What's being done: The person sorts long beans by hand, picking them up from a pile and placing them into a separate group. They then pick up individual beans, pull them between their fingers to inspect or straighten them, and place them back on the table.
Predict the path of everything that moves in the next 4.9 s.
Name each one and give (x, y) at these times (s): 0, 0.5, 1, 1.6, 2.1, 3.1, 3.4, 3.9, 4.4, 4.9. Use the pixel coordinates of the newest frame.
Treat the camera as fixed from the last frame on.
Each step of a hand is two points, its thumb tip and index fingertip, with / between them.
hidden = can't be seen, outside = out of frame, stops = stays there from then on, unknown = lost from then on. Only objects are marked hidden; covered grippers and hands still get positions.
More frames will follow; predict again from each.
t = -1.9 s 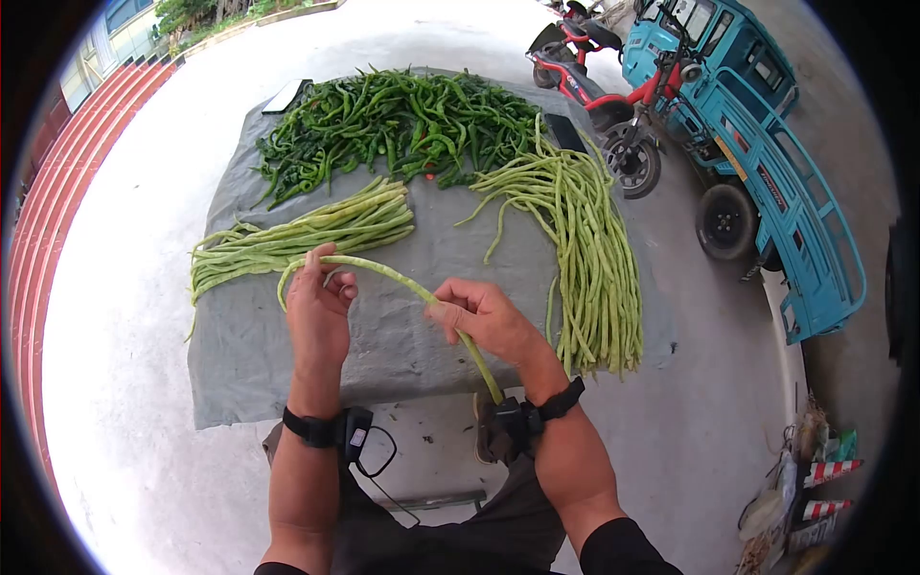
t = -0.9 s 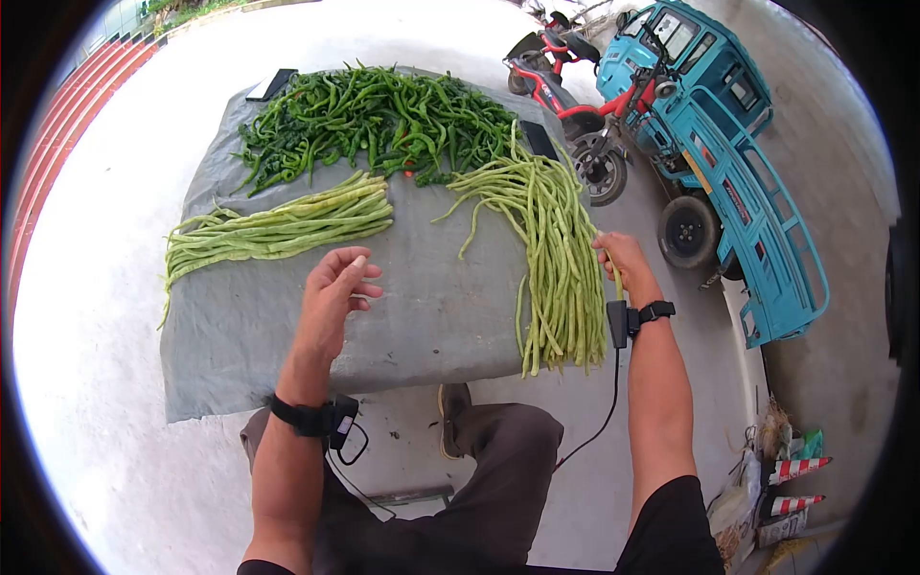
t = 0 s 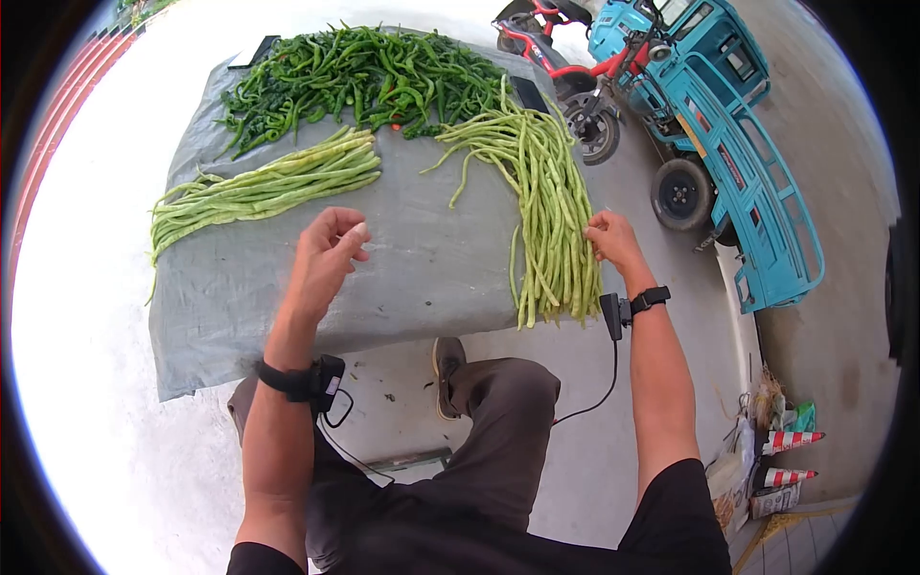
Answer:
pale green long bean: hidden hidden hidden hidden hidden (257, 214) (248, 223) (247, 224) (254, 227) (282, 215)
left hand: (362, 228)/(363, 219) (368, 241)/(362, 230) (362, 245)/(355, 230) (360, 238)/(353, 225) (353, 237)/(349, 221) (310, 221)/(310, 206) (311, 218)/(310, 210) (363, 232)/(364, 225) (360, 235)/(363, 225) (384, 239)/(383, 228)
right hand: (585, 229)/(590, 229) (590, 212)/(598, 212) (413, 217)/(418, 207) (451, 315)/(440, 317) (384, 221)/(384, 220) (403, 236)/(409, 236) (398, 241)/(402, 239) (413, 230)/(416, 219) (407, 249)/(411, 236) (419, 231)/(415, 237)

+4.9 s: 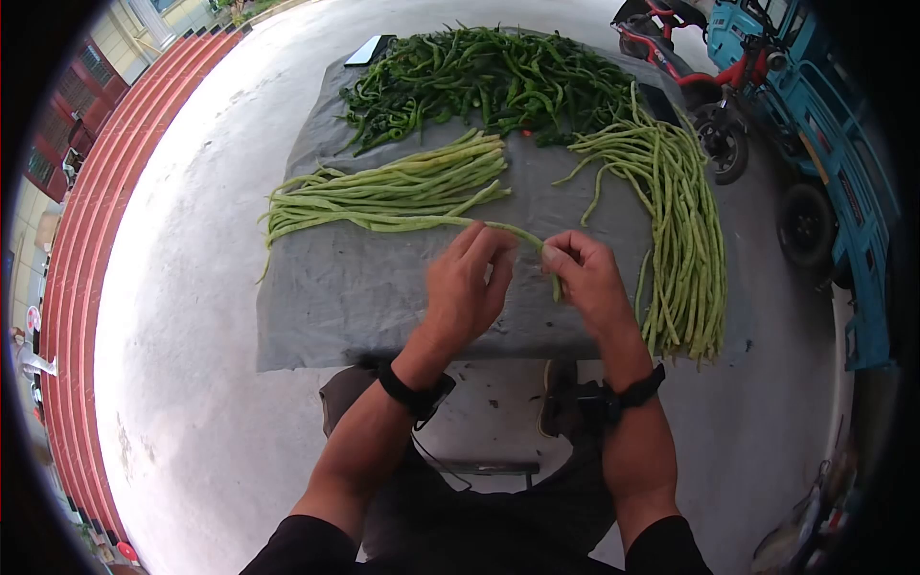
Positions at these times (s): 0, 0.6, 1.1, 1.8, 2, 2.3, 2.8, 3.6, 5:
pale green long bean: (402, 220) (417, 209) (421, 216) (426, 214) (425, 216) (426, 221) (439, 215) (460, 214) (714, 192)
left hand: (509, 256)/(508, 244) (497, 236)/(509, 228) (513, 249)/(524, 244) (507, 246)/(517, 244) (508, 246)/(518, 245) (474, 226)/(489, 225) (413, 207)/(428, 196) (358, 199)/(370, 184) (684, 151)/(648, 118)
right hand: (547, 250)/(542, 256) (536, 261)/(530, 268) (529, 261)/(528, 268) (528, 265)/(531, 271) (528, 265)/(533, 271) (531, 267)/(541, 270) (575, 249)/(587, 250) (575, 263)/(583, 262) (695, 281)/(700, 287)

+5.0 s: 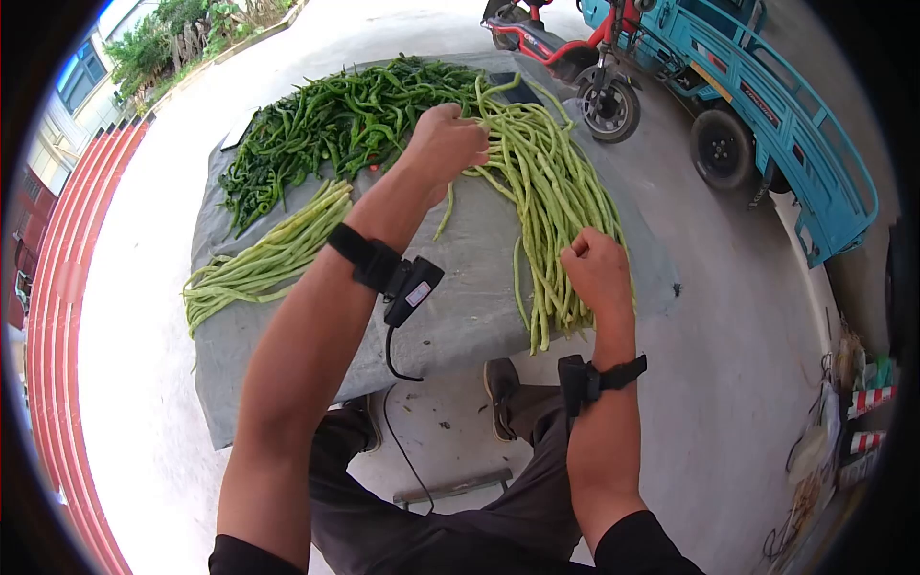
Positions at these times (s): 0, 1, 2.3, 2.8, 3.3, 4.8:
extra-long kinked green bean: hidden (249, 299) (257, 302) (248, 296) (255, 283) (260, 281)
left hand: (494, 129)/(462, 111) (317, 286)/(309, 268) (350, 302)/(348, 298) (339, 298)/(338, 286) (331, 294)/(327, 287) (331, 281)/(356, 264)
right hand: (569, 251)/(578, 255) (479, 243)/(495, 244) (374, 300)/(360, 279) (367, 299)/(366, 287) (384, 278)/(390, 269) (466, 255)/(470, 247)

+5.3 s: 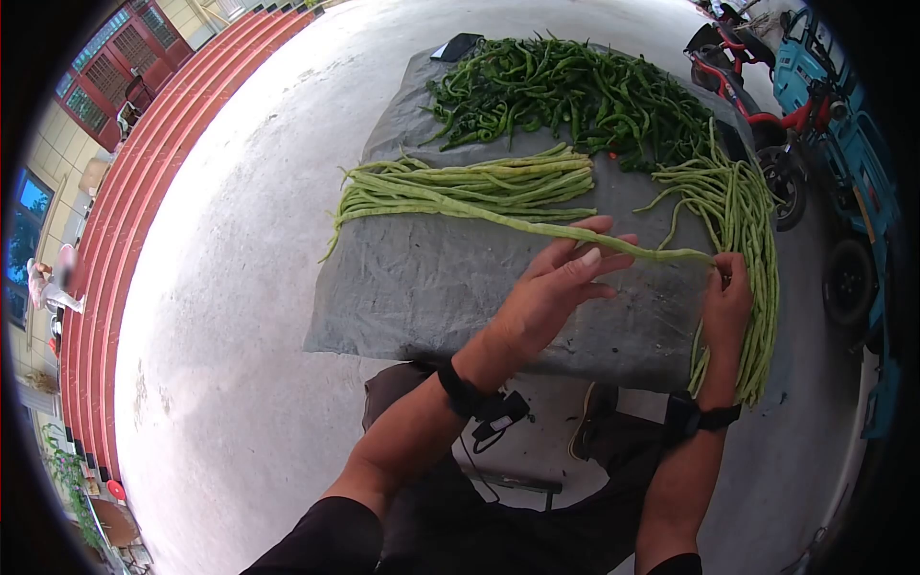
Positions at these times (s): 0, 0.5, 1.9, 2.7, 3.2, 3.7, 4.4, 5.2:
extra-long kinked green bean: (510, 223) (539, 207) (484, 226) (733, 156) (732, 176) (730, 168) (730, 168) hidden
left hand: (596, 254)/(611, 221) (491, 192)/(514, 168) (361, 170)/(370, 155) (730, 82)/(714, 75) (668, 243)/(668, 240) (613, 266)/(621, 266) (566, 267)/(563, 252) (524, 249)/(523, 218)
right hand: (716, 272)/(718, 264) (738, 270)/(742, 264) (701, 302)/(710, 293) (779, 301)/(781, 312) (775, 312)/(776, 322) (761, 336)/(764, 347) (724, 280)/(731, 292) (640, 282)/(656, 284)

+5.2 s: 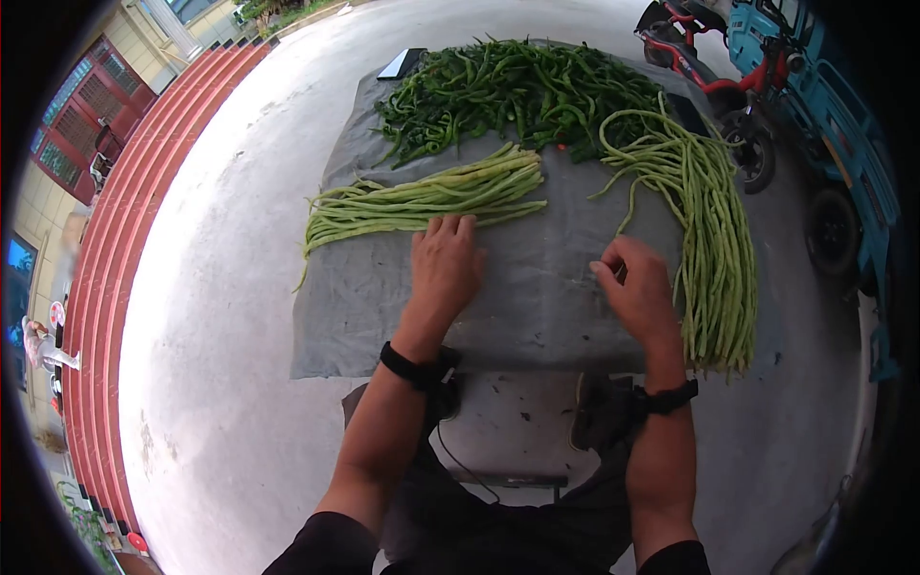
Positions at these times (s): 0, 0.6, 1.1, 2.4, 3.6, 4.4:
shorter pale green long bean: (443, 227) (448, 280) (463, 278) (492, 238) (518, 248) (546, 251)
left hand: (479, 253)/(473, 223) (496, 267)/(496, 260) (521, 274)/(521, 267) (521, 246)/(533, 238) (524, 251)/(534, 249) (492, 233)/(506, 230)
right hand: (597, 267)/(613, 266) (588, 271)/(601, 261) (561, 284)/(564, 260) (578, 270)/(585, 261) (558, 280)/(568, 272) (572, 278)/(583, 273)

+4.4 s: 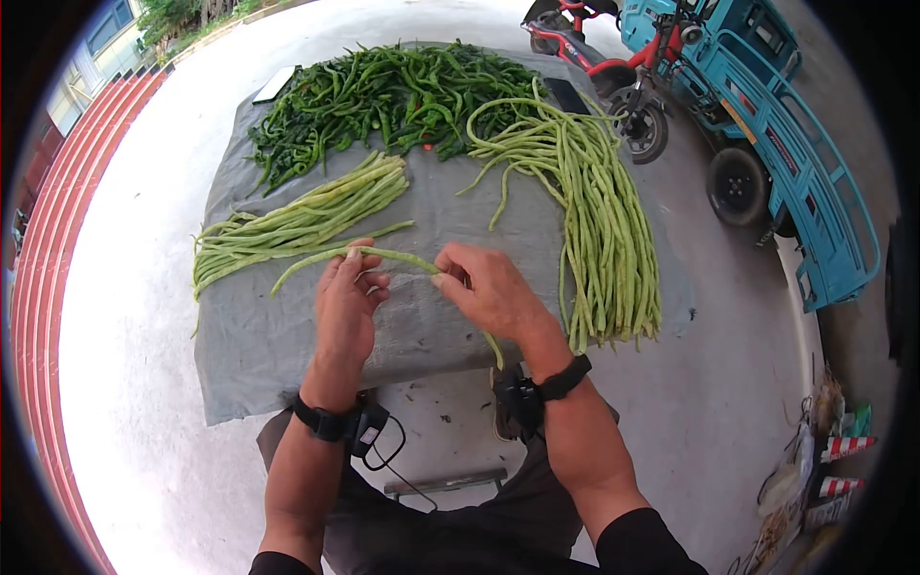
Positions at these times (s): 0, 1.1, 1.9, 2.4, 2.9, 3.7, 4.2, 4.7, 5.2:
shorter pale green long bean: (405, 257) (621, 174) (628, 189) hidden hidden hidden hidden hidden hidden
thin green long bean: (299, 252) (299, 252) (299, 252) (299, 252) (292, 251) (310, 282) (316, 298) (316, 301) (342, 293)
left hand: (353, 248)/(369, 242) (387, 261)/(394, 248) (393, 268)/(401, 255) (399, 272)/(411, 267) (352, 269)/(340, 240) (358, 273)/(357, 268) (396, 291)/(397, 282) (405, 290)/(405, 282) (424, 294)/(415, 291)
right hand: (439, 279)/(450, 272) (636, 214)/(637, 224) (643, 232)/(649, 236) (647, 241)/(647, 236) (586, 211)/(588, 203) (456, 251)/(456, 241) (421, 288)/(415, 277) (432, 291)/(432, 278) (437, 291)/(436, 275)

